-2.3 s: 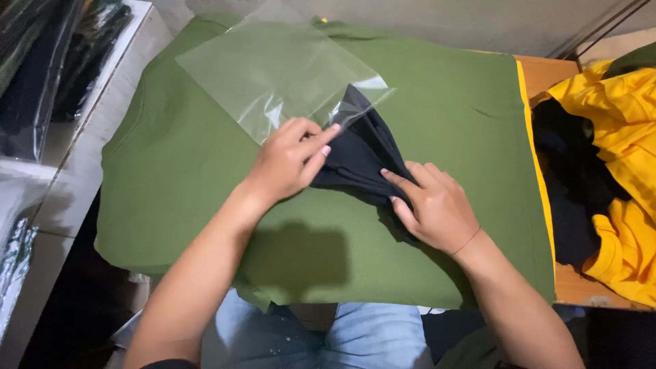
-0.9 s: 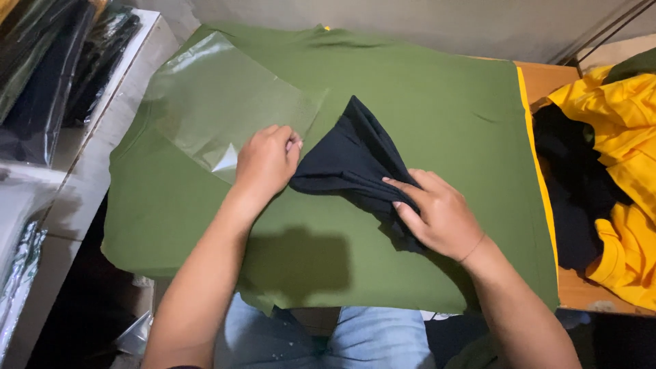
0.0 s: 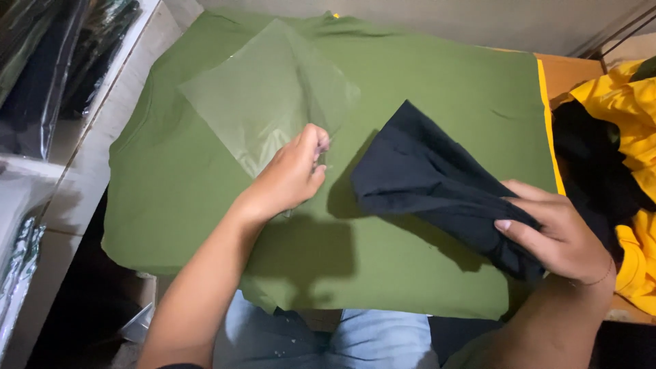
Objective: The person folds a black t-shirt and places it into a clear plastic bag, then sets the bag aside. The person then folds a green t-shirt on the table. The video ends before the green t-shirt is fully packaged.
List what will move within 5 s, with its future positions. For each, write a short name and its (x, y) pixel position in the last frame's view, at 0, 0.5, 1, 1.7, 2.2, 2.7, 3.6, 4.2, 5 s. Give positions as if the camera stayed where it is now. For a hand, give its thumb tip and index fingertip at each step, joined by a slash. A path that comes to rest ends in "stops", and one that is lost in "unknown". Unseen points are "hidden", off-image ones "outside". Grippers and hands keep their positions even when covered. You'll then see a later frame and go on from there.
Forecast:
black t-shirt: (436, 184) (418, 243) (396, 184) (375, 177) (391, 151) (384, 139) (385, 139) (394, 136) (389, 108)
clear plastic bag: (272, 103) (292, 104) (290, 102) (297, 89) (333, 86) (357, 111) (378, 122) (389, 146) (398, 119)
left hand: (319, 168)/(320, 155) (335, 181)/(327, 153) (334, 157)/(350, 144) (342, 152)/(359, 138) (360, 161)/(380, 148) (385, 245)/(405, 195) (334, 145)/(381, 148) (372, 181)/(366, 163) (279, 91)/(262, 79)
right hand: (498, 222)/(497, 222) (493, 257)/(460, 246) (453, 218)/(433, 201) (412, 216)/(404, 195) (409, 201)/(406, 178) (417, 191)/(412, 166) (414, 191)/(409, 174) (420, 188)/(418, 171) (414, 133)/(417, 119)

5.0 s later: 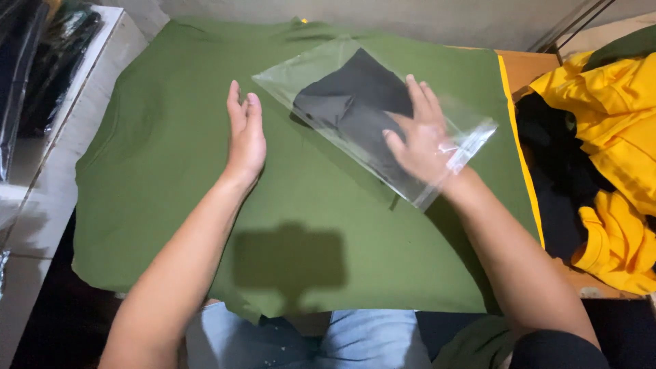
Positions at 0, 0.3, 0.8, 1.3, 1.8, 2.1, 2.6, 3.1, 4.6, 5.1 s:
black t-shirt: (361, 108) (367, 111) (366, 116) (363, 115) (376, 117) (375, 110) (370, 106) (377, 113) (361, 139) (350, 138)
clear plastic bag: (371, 118) (367, 118) (370, 121) (368, 125) (373, 126) (369, 121) (366, 117) (368, 120) (368, 143) (353, 139)
left hand: (250, 96)/(233, 86) (255, 90)/(256, 76) (283, 108)/(285, 97) (279, 109)/(283, 93) (274, 103)/(276, 86) (271, 104)/(271, 88) (269, 105)/(272, 89) (266, 105)/(271, 87) (272, 112)/(279, 93) (333, 175)/(335, 123)
right hand: (387, 131)/(389, 117) (369, 167)/(356, 145) (384, 156)/(357, 146) (344, 169)/(328, 146) (323, 151)/(306, 122) (302, 130)/(292, 110) (304, 124)/(284, 116) (300, 126)/(293, 95) (360, 164)/(376, 122) (345, 160)/(358, 120)

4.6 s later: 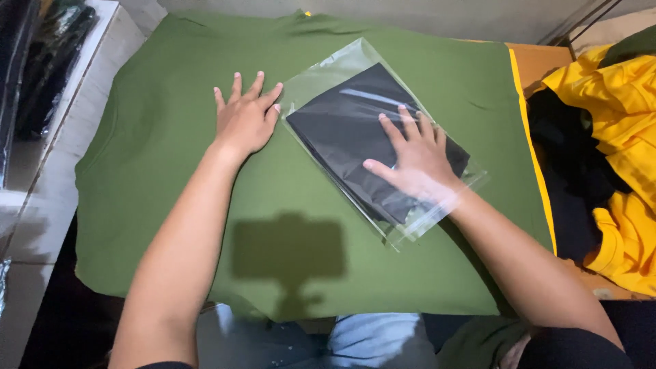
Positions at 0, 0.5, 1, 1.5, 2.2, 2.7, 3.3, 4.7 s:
black t-shirt: (367, 138) (357, 137) (359, 127) (353, 127) (365, 135) (354, 124) (345, 135) (346, 142)
clear plastic bag: (374, 141) (359, 139) (354, 133) (352, 134) (359, 136) (351, 121) (340, 122) (343, 137)
left hand: (274, 110)/(281, 90) (339, 176)/(340, 122) (305, 133)/(310, 102) (308, 132)/(310, 99) (321, 155)/(318, 92) (317, 134)/(307, 100) (303, 209)/(313, 165) (353, 215)/(363, 169)
right hand: (366, 164)/(382, 120) (351, 160)/(364, 118) (372, 220)/(341, 188) (368, 195)/(353, 150) (360, 224)/(363, 169) (369, 222)/(391, 217) (382, 192)/(372, 174) (377, 228)/(373, 221)

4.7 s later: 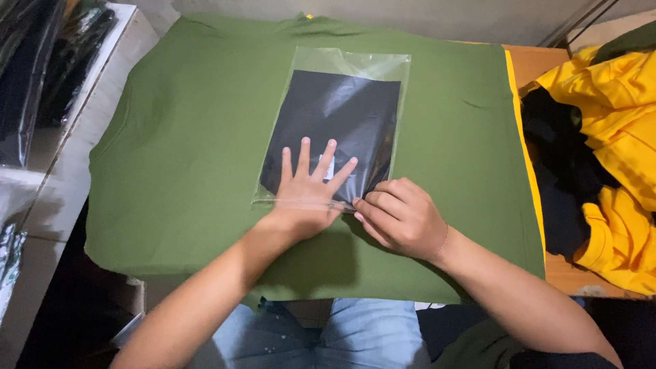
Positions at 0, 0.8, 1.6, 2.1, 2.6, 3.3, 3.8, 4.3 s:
black t-shirt: (333, 131) (343, 115) (346, 107) (334, 114) (336, 109) (324, 142) stops
clear plastic bag: (333, 128) (340, 123) (342, 121) (329, 132) (328, 138) (325, 166) stops
left hand: (344, 205)/(355, 161) (351, 181)/(365, 137) (345, 185)/(350, 144) (327, 242)/(311, 186) (307, 138)/(308, 104) (314, 102)/(308, 71) (316, 105)/(312, 82) (313, 112)/(307, 77)
right hand: (359, 211)/(357, 205) (352, 208)/(336, 195) (356, 211)/(340, 197) (338, 239)/(337, 218) (351, 183)/(348, 138) (332, 115)/(336, 72) (320, 116)/(328, 84) (330, 107)/(333, 78)

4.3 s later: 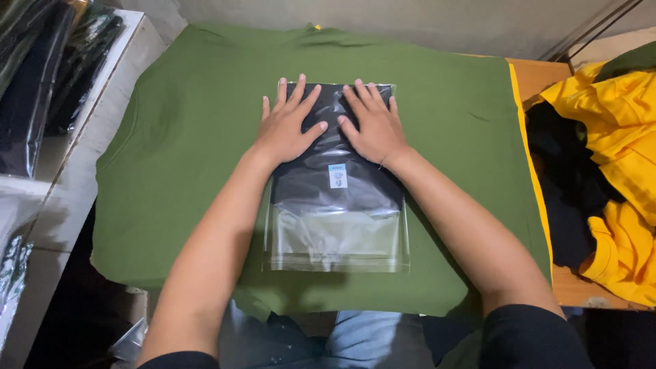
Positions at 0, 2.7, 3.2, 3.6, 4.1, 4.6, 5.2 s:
black t-shirt: (334, 154) outside outside outside outside hidden hidden
clear plastic bag: (335, 179) outside outside outside outside hidden hidden
right hand: (341, 118)/(344, 89) outside outside outside (257, 118)/(262, 87) (371, 78)/(386, 59) (469, 70)/(484, 56)

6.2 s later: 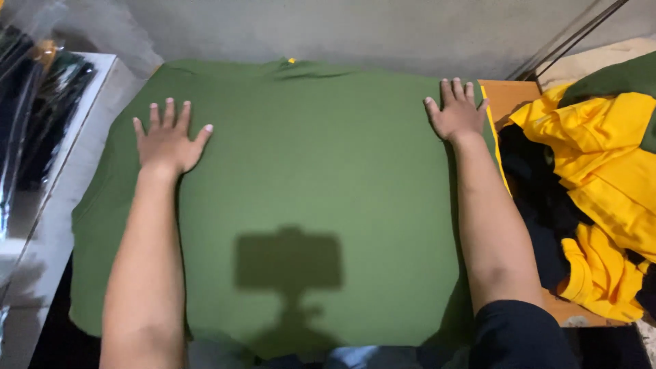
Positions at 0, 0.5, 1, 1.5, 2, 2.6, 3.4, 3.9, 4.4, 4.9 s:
green t-shirt: (302, 200) (302, 200) (302, 200) (315, 220) (317, 220) (311, 222) (301, 216) (300, 230) (294, 248) (299, 227)
left hand: (209, 126)/(188, 107) (182, 193)/(161, 166) (145, 311)/(117, 284) (131, 344)/(128, 341) (134, 349)/(139, 351) outside/(114, 362) outside/(30, 343) outside/(22, 359) outside (22, 366)/outside
right hand: (427, 99)/(443, 83) (384, 177)/(396, 147) (414, 291)/(415, 248) (435, 342)/(433, 321) (378, 344)/(368, 333) (358, 345)/(352, 336) (509, 327)/(496, 322) outside/(416, 338) (323, 339)/(312, 304) (381, 337)/(363, 321)

